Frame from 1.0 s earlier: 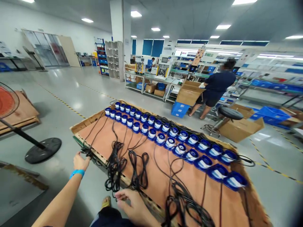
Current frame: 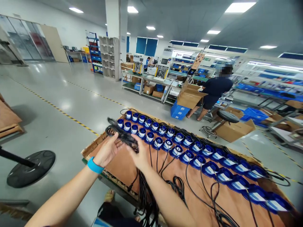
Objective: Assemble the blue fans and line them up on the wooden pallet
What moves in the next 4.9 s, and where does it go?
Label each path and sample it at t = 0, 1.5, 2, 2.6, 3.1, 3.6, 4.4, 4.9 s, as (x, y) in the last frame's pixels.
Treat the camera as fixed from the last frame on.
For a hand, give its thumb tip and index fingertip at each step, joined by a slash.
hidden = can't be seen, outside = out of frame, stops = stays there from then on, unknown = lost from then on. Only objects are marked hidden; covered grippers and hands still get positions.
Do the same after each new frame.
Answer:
bundle of black power cords: (122, 134) (134, 119) (132, 117) (132, 117) hidden hidden hidden hidden
large bundle of black power cords: (148, 199) (148, 199) (145, 182) (147, 166) (143, 122) (150, 126) (153, 128) (156, 130)
bundle of black power cords: (177, 192) (177, 192) (177, 192) (177, 192) (177, 192) (177, 192) (177, 192) (160, 197)
left hand: (116, 134)/(120, 138) (122, 116)/(122, 117) (126, 119)/(127, 121) (134, 142)/(135, 145) (134, 118)/(134, 119) (144, 123)/(148, 123) (144, 125)/(146, 126) (149, 127)/(150, 128)
right hand: (129, 147)/(132, 135) (150, 125)/(150, 124) (149, 152)/(151, 152) (142, 166)/(145, 155) (152, 127)/(153, 122) (149, 151)/(152, 153) (175, 134)/(174, 134) (154, 193)/(174, 184)

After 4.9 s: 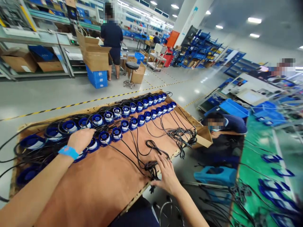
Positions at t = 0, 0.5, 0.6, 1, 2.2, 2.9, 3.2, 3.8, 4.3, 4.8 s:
bundle of black power cords: (152, 169) (156, 172) (157, 171) (154, 167) (159, 170) (152, 176) (153, 178) (153, 176) (119, 116) (120, 115)
left hand: (94, 134)/(96, 133) (149, 178)/(151, 171) (148, 174)/(147, 171) (145, 170)/(143, 161) (140, 173)/(140, 173) (137, 181)/(141, 178) (133, 184)/(137, 170) (129, 173)/(128, 173) (95, 122)/(96, 120) (109, 120)/(110, 114)
right hand: (152, 176)/(156, 154) (150, 193)/(154, 166) (152, 191)/(155, 164) (154, 174)/(151, 165) (168, 155)/(163, 150) (153, 188)/(151, 180) (144, 190)/(139, 182) (169, 185)/(160, 168) (133, 111)/(130, 109) (130, 116)/(127, 115)

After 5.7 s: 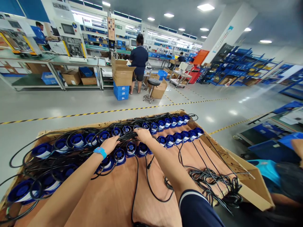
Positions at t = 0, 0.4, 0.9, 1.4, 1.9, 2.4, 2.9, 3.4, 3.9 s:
bundle of black power cords: (127, 137) (127, 140) (130, 141) (133, 142) (129, 144) hidden hidden hidden hidden
coiled black power cords: outside outside outside outside outside (172, 201) (173, 150) (149, 136) (154, 133)
left hand: (119, 141)/(120, 139) (119, 143)/(121, 141) (119, 144)/(121, 143) (119, 144)/(121, 142) outside/(148, 220) (160, 214)/(161, 200) (155, 143)/(154, 142) (137, 139)/(137, 139) (135, 138)/(134, 140)
right hand: (136, 137)/(134, 132) (137, 142)/(136, 140) (141, 144)/(138, 135) (163, 131)/(161, 129) outside/(169, 221) (187, 210)/(183, 192) (190, 147)/(182, 144) (161, 133)/(158, 132) (172, 127)/(173, 126)

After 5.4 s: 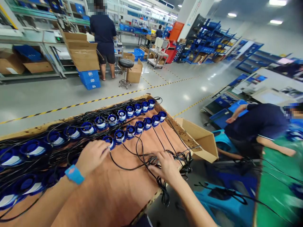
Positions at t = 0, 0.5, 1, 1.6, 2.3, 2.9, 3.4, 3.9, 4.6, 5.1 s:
bundle of black power cords: (159, 170) (161, 166) (162, 160) (177, 174) (142, 114) (139, 116) (135, 117) (135, 117) hidden hidden
bundle of black power cords: hidden hidden hidden hidden (185, 163) (185, 163) (181, 163) (183, 166) (176, 174) (144, 113)
coiled black power cords: hidden hidden hidden hidden (162, 159) (162, 159) (165, 158) (166, 155) (168, 155) (170, 155)
left hand: (109, 149)/(112, 145) (137, 164)/(138, 157) (135, 165)/(136, 160) (164, 189)/(162, 158) (130, 115)/(131, 115) (126, 120)/(128, 120) (161, 166)/(162, 157) (162, 161)/(162, 161) (180, 175)/(186, 174) (118, 125)/(119, 120)
right hand: (149, 165)/(150, 152) (162, 182)/(165, 168) (170, 160)/(174, 150) (191, 199)/(174, 185) (154, 109)/(152, 106) (156, 112)/(153, 110) (176, 168)/(177, 163) (177, 174)/(178, 167) (180, 171)/(179, 148) (162, 110)/(156, 107)

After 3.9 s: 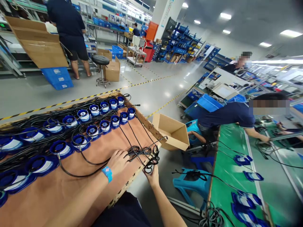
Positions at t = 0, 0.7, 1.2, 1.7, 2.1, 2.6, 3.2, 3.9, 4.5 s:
bundle of black power cords: (149, 160) (124, 172) (100, 113) (96, 118) (90, 124) hidden hidden hidden hidden
coiled black power cords: (133, 153) (128, 153) (122, 153) (120, 154) (121, 160) (60, 130) (85, 125) stops
single coiled black power cord: hidden hidden (155, 157) (155, 157) (155, 157) (155, 157) (155, 157) (155, 157) (154, 166)
left hand: (128, 160)/(129, 160) (126, 173)/(137, 170) (59, 130)/(65, 124) (65, 137)/(73, 132) (114, 174)/(115, 154) (26, 141)/(37, 134) (54, 138)/(59, 130) (67, 136)/(71, 134) (145, 179)/(144, 164)
right hand: (145, 169)/(147, 162) (132, 168)/(132, 145) (124, 108)/(119, 106) (130, 148)/(122, 139) (139, 157)/(130, 157) (79, 126)/(76, 124) (104, 124)/(104, 122) (158, 139)/(161, 137) (154, 163)/(153, 170)

